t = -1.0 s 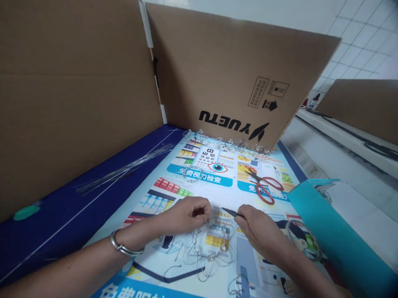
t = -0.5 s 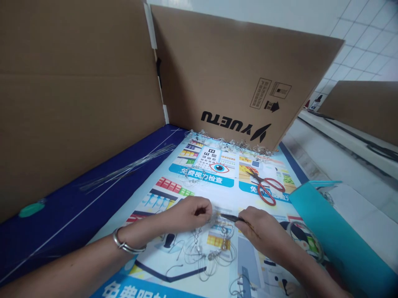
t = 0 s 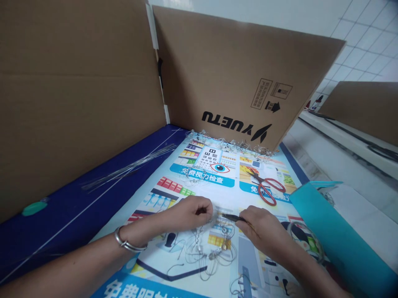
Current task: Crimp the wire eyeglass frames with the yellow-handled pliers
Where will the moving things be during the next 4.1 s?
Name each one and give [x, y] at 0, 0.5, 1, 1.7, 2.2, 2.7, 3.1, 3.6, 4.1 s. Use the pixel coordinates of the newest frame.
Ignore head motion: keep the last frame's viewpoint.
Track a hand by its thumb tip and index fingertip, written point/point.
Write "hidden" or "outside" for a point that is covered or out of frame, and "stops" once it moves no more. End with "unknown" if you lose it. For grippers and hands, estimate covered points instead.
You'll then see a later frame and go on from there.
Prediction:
yellow-handled needle-nose pliers: [238, 219] [241, 214] [237, 224] [235, 224] [236, 225] [235, 225] [233, 224] stops
right hand: [239, 222]/[243, 226] [242, 216]/[245, 225] [237, 226]/[243, 231] [236, 228]/[242, 232] [237, 228]/[242, 231] [236, 230]/[242, 233] [234, 230]/[240, 232] [232, 227]/[237, 228] [232, 226]/[237, 228]

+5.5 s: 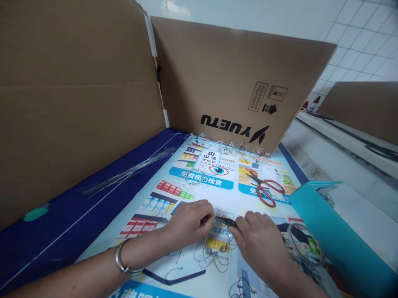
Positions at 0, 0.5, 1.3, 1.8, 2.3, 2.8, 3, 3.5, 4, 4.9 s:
yellow-handled needle-nose pliers: [233, 223] [233, 223] [231, 223] [232, 222] [233, 222] [238, 218] [238, 220] [238, 217] [240, 217] [234, 219]
looped silver wire frame: [215, 238] [216, 239] [215, 237] [214, 236] [213, 235] [214, 230] [213, 230] [216, 232] [218, 233] [218, 236]
left hand: [208, 218]/[211, 221] [207, 218]/[210, 222] [206, 216]/[208, 221] [206, 213]/[205, 219] [206, 213]/[205, 219] [204, 208]/[203, 214] [202, 211]/[202, 216] [206, 212]/[209, 217] [209, 215]/[208, 221] [210, 216]/[210, 222]
right hand: [234, 228]/[239, 230] [233, 228]/[239, 230] [230, 228]/[236, 230] [230, 227]/[237, 228] [231, 227]/[238, 228] [237, 221]/[241, 225] [238, 223]/[243, 227] [239, 222]/[244, 221] [239, 221]/[246, 223] [234, 224]/[241, 226]

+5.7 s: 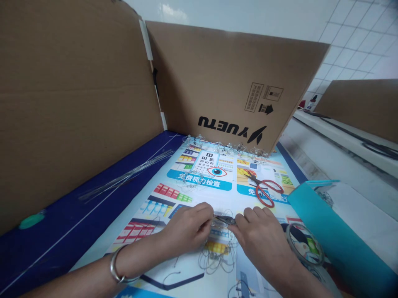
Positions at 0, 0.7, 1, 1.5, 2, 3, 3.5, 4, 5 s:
yellow-handled needle-nose pliers: [233, 221] [237, 225] [241, 241] [240, 232] [243, 225] [244, 225] [244, 226] [242, 233] [238, 226]
looped silver wire frame: [216, 240] [216, 242] [215, 242] [214, 242] [217, 244] [214, 247] stops
right hand: [233, 226]/[239, 228] [239, 229]/[244, 230] [240, 245]/[248, 245] [241, 236]/[247, 237] [245, 229]/[251, 231] [245, 228]/[252, 231] [244, 229]/[252, 232] [243, 237]/[251, 239] [237, 229]/[245, 232]

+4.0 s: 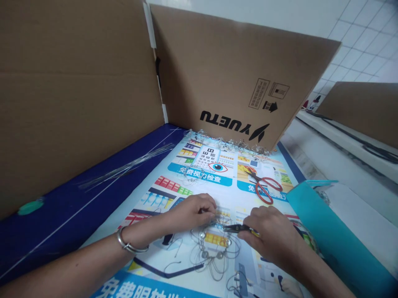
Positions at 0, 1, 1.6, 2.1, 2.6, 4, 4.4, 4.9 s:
yellow-handled needle-nose pliers: [243, 228] [238, 221] [237, 224] [237, 225] [234, 227] [236, 225] [240, 222] [241, 216]
left hand: [214, 216]/[213, 221] [205, 215]/[207, 219] [207, 217]/[207, 222] [209, 217]/[209, 222] [207, 221]/[209, 225] [209, 216]/[208, 220] stops
right hand: [244, 231]/[250, 234] [238, 223]/[244, 226] [238, 227]/[244, 229] [239, 228]/[244, 229] [235, 230]/[241, 233] [237, 229]/[244, 233] [241, 224]/[247, 227] [239, 218]/[246, 222]

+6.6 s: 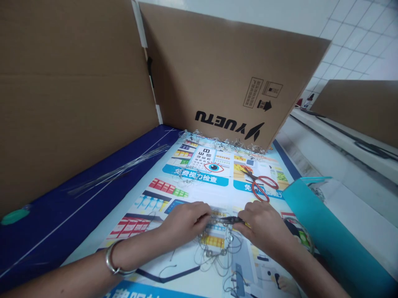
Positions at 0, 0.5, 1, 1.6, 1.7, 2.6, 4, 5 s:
right hand: [237, 224]/[243, 224] [237, 226]/[243, 228] [238, 227]/[242, 228] [236, 228]/[241, 230] [236, 229]/[241, 230] [235, 229]/[240, 229] [237, 230]/[240, 229] [238, 232]/[240, 228]

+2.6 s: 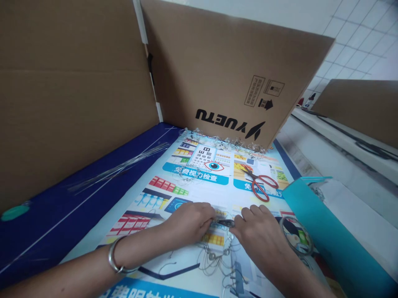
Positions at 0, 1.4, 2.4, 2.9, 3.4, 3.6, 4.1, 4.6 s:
left hand: [208, 218]/[210, 224] [205, 220]/[209, 222] [204, 220]/[205, 224] [203, 222]/[205, 227] stops

